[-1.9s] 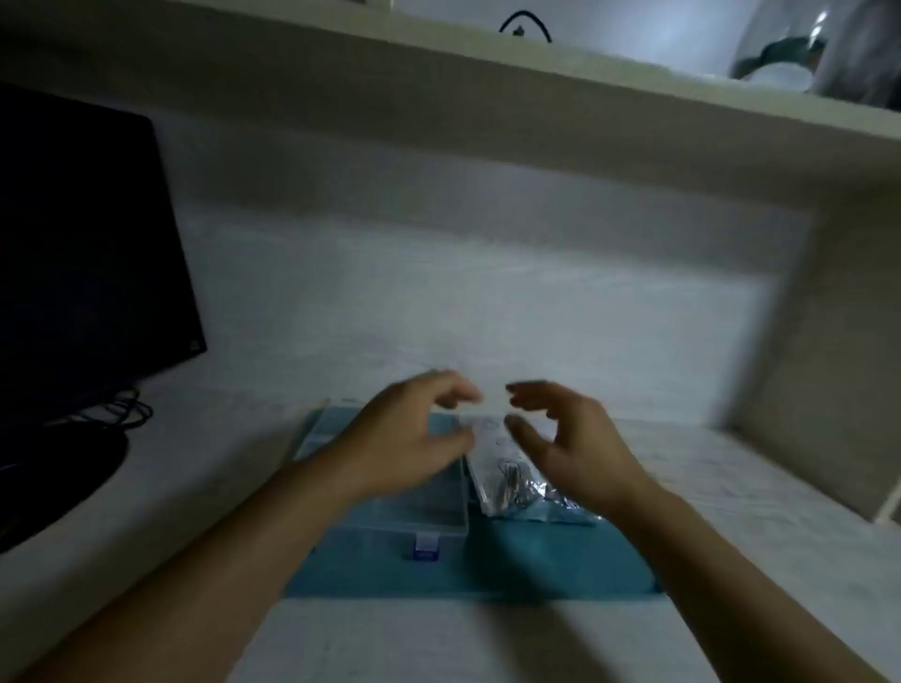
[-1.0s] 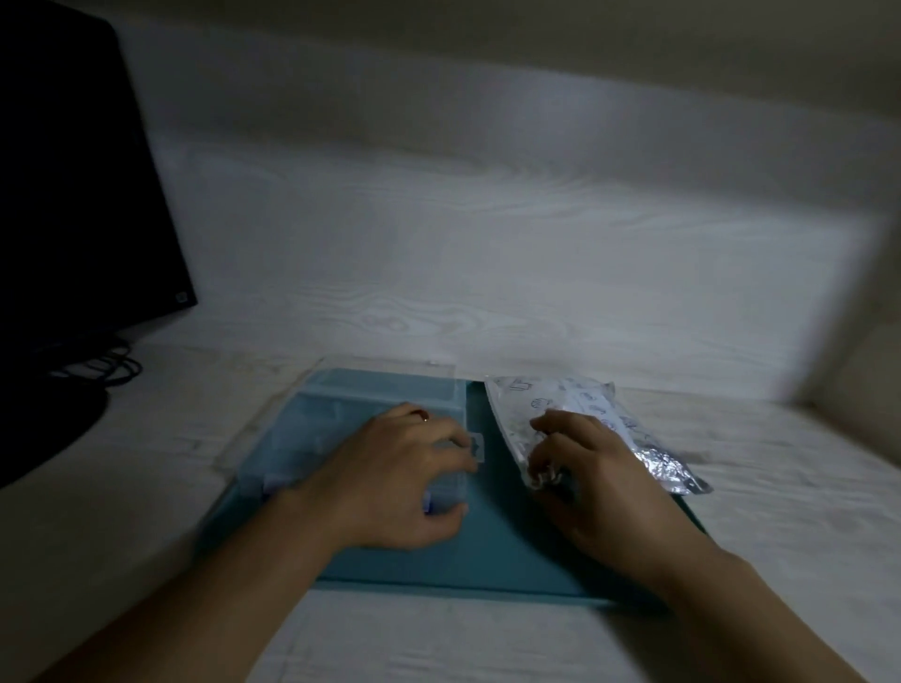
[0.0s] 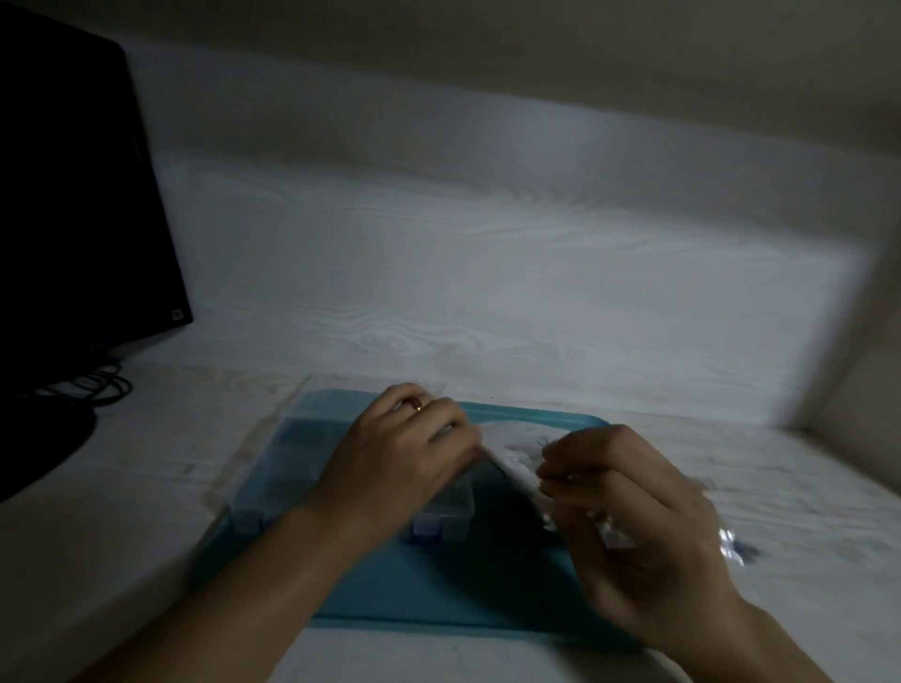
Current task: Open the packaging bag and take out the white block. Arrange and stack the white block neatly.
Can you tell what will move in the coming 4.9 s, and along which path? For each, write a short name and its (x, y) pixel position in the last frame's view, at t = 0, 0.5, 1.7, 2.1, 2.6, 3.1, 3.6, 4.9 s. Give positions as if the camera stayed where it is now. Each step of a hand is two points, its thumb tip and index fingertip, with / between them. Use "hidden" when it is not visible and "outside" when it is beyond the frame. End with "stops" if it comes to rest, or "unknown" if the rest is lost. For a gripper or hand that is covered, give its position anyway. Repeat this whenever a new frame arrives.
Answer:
silver foil packaging bag: (542, 458) (495, 460) (564, 472) (590, 463) (636, 453) (688, 449) (722, 466) (770, 496)
loose pile of white pads: hidden hidden hidden hidden (589, 492) (624, 482) (596, 489) (556, 459)
left hand: (470, 431)/(464, 438) (380, 421)/(377, 410) (541, 534)/(549, 437) (537, 473)/(534, 460) (584, 494)/(612, 450) (595, 507)/(615, 447) (631, 475)/(607, 413) (581, 563)/(577, 502)
right hand: (568, 480)/(550, 490) (531, 510)/(531, 513) (617, 451)/(603, 471) (649, 452)/(636, 471) (698, 428)/(682, 419) (742, 431)/(730, 427) (814, 435)/(801, 446) (594, 519)/(574, 509)

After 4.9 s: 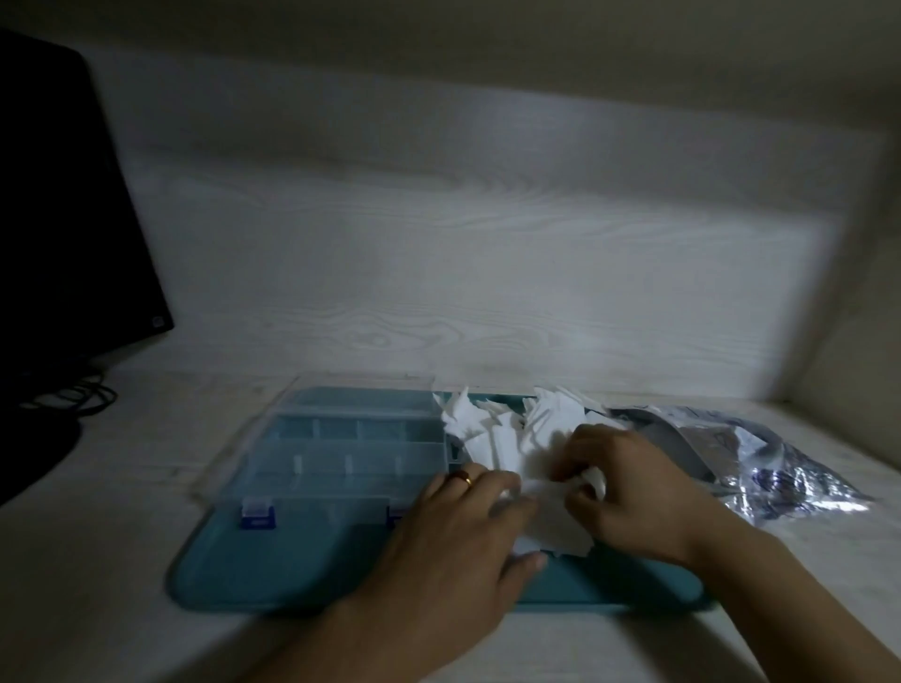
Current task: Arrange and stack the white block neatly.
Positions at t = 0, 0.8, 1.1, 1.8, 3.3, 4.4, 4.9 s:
stack of white pads: hidden (525, 554) (505, 539) (450, 438) (469, 518) (463, 508) (457, 505)
left hand: (553, 535)/(550, 478) (521, 530)/(520, 510) (548, 550)/(531, 490) (451, 444)/(483, 432) (508, 493)/(536, 471) (483, 469)/(497, 465) (452, 436)/(501, 474)
right hand: (568, 494)/(550, 486) (547, 463)/(545, 415) (511, 542)/(509, 481) (572, 478)/(579, 479) (464, 576)/(445, 425) (579, 425)/(557, 406) (539, 473)/(527, 456)

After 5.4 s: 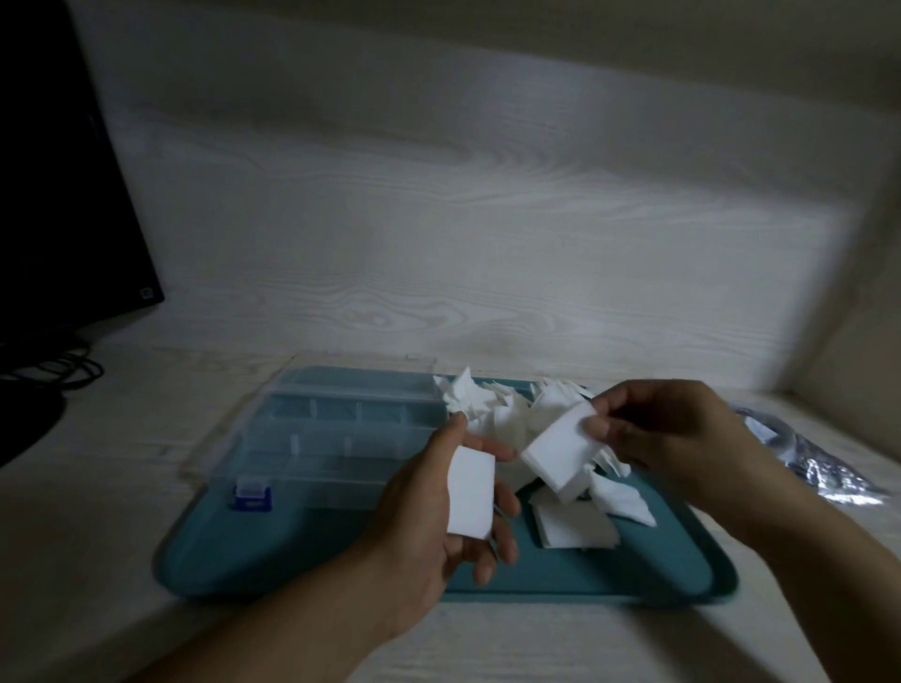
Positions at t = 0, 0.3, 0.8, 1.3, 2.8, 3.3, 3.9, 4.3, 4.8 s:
stack of white pads: (470, 493) (483, 502) (485, 492) (484, 485) (477, 485) (482, 485) (485, 490) (490, 475) (489, 478)
white rectangular pad: (562, 446) (496, 489) hidden hidden hidden hidden hidden hidden hidden
white rectangular pad: hidden hidden hidden hidden (564, 461) (576, 446) (492, 486) hidden hidden
left hand: (469, 425)/(519, 464) (484, 419)/(550, 461) (465, 416)/(511, 432) (457, 418)/(523, 424) (462, 419)/(514, 446) (475, 425)/(520, 447) (473, 426)/(525, 434) (471, 426)/(514, 428) (471, 425)/(516, 413)
right hand: (584, 425)/(587, 428) (514, 452)/(510, 451) (470, 550)/(472, 401) (467, 545)/(479, 394) (579, 443)/(566, 403) (566, 429)/(565, 398) (484, 516)/(497, 389) (481, 528)/(497, 379) (475, 534)/(494, 387)

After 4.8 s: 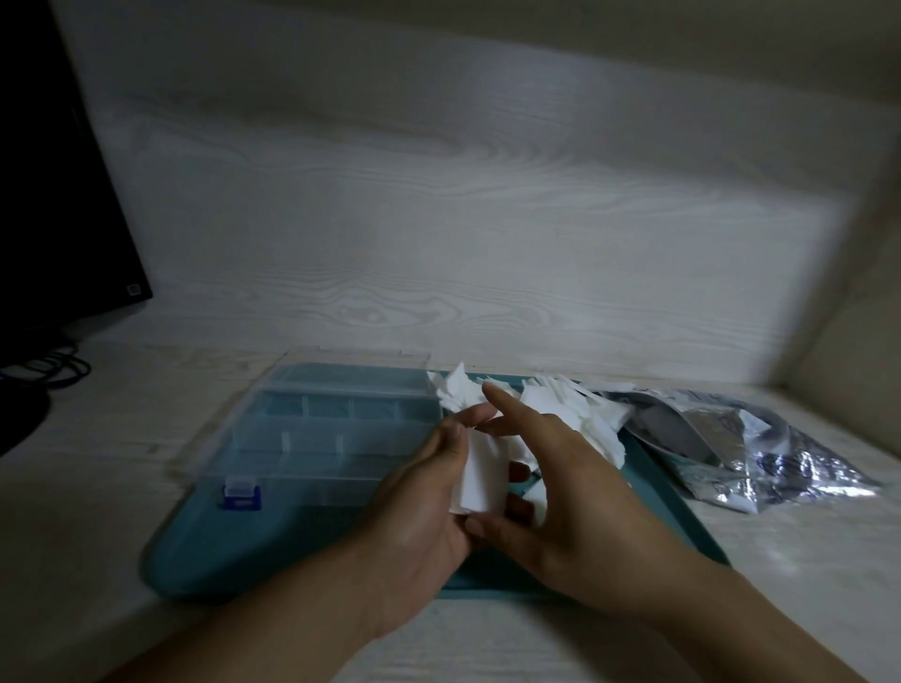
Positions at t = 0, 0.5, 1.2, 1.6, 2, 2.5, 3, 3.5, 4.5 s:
stack of white pads: (481, 473) (478, 477) (472, 495) (474, 476) (479, 479) (477, 480) (476, 486) (473, 481) (480, 482)
white rectangular pad: hidden (543, 427) (498, 450) (480, 472) (487, 476) (509, 477) (515, 470) hidden hidden
left hand: (463, 420)/(509, 408) (468, 429)/(514, 433) (459, 426)/(505, 417) (459, 426)/(499, 414) (467, 425)/(509, 418) (462, 422)/(504, 416) (470, 433)/(505, 419) (460, 420)/(505, 422) (467, 421)/(518, 425)
right hand: (467, 530)/(485, 381) (566, 420)/(563, 368) (503, 457)/(496, 404) (482, 500)/(480, 397) (472, 545)/(479, 378) (467, 545)/(484, 380) (494, 508)/(471, 423) (455, 542)/(481, 385) (464, 554)/(478, 380)

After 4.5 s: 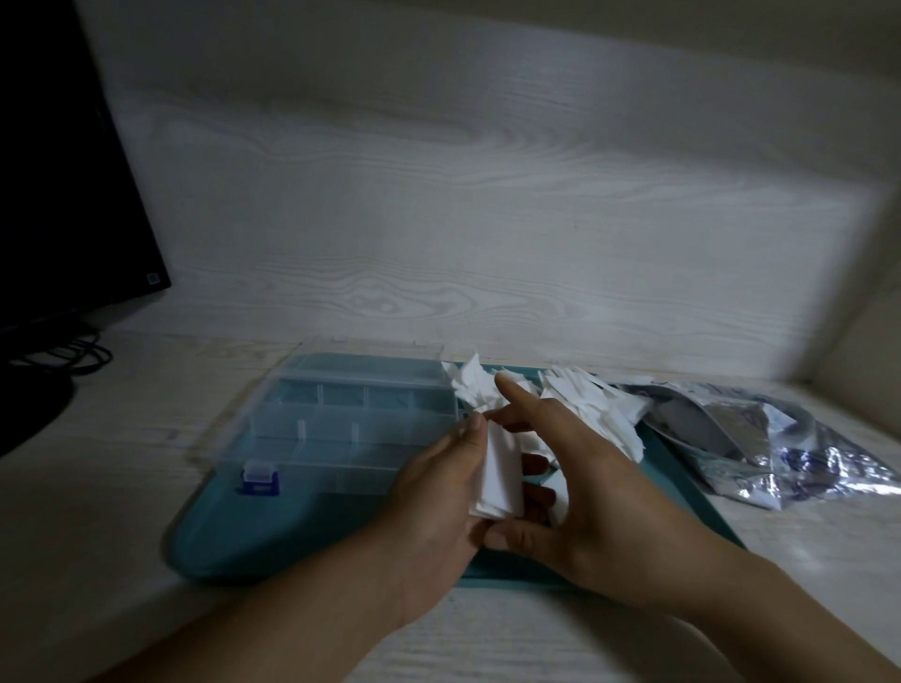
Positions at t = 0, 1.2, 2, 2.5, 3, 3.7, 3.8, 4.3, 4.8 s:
stack of white pads: (498, 472) (504, 473) (498, 469) (493, 498) (501, 492) (489, 481) stops
white rectangular pad: hidden hidden hidden hidden hidden hidden (602, 442) (615, 435) (616, 472)
left hand: (484, 410)/(537, 415) (494, 416)/(527, 402) (531, 484)/(547, 426) (522, 491)/(554, 468) (529, 464)/(547, 433) (507, 431)/(530, 439) stops
right hand: (482, 543)/(497, 368) (486, 532)/(491, 379) (476, 531)/(483, 378) (483, 538)/(452, 404) (484, 526)/(462, 398) (597, 453)/(592, 409) (590, 445)/(587, 402) (613, 427)/(616, 399) (600, 431)/(605, 424)

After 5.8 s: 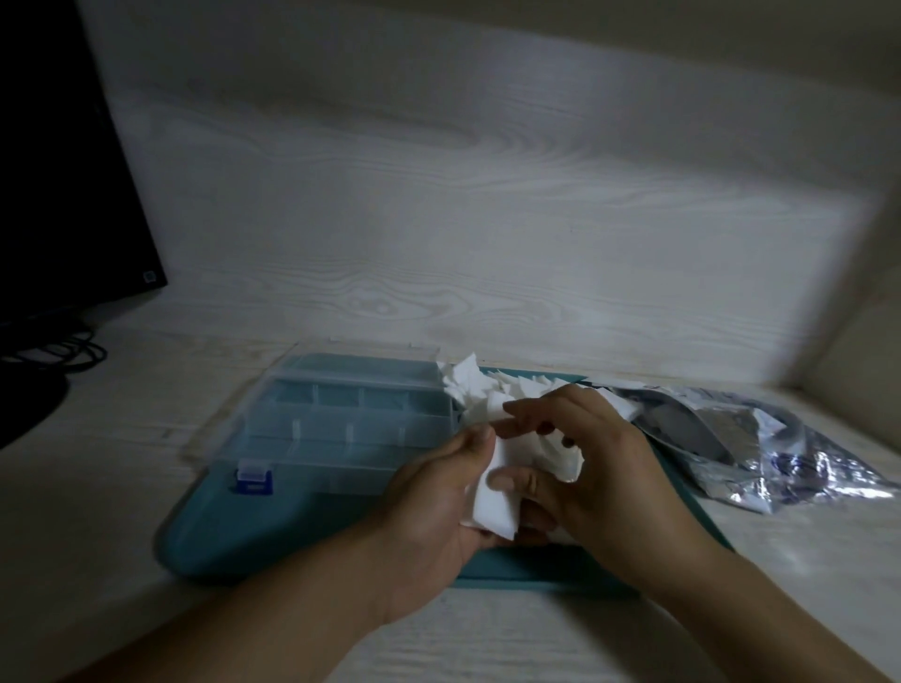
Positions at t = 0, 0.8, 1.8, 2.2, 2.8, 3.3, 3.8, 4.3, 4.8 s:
stack of white pads: (491, 490) (486, 473) stops
white rectangular pad: hidden (560, 510) (566, 468) (569, 513) (509, 472) hidden hidden hidden hidden
left hand: (495, 429)/(532, 419) (476, 416)/(518, 425) (471, 420)/(511, 430) (471, 421)/(511, 431) (477, 422)/(516, 424) (474, 415)/(510, 409) (488, 431)/(512, 406) (501, 445)/(526, 407) (526, 487)/(533, 421)
right hand: (494, 474)/(496, 422) (548, 463)/(529, 449) (562, 423)/(564, 437) (559, 469)/(555, 475) (526, 439)/(524, 436) (493, 527)/(497, 430) (483, 525)/(485, 433) (487, 541)/(498, 366) (476, 540)/(486, 374)

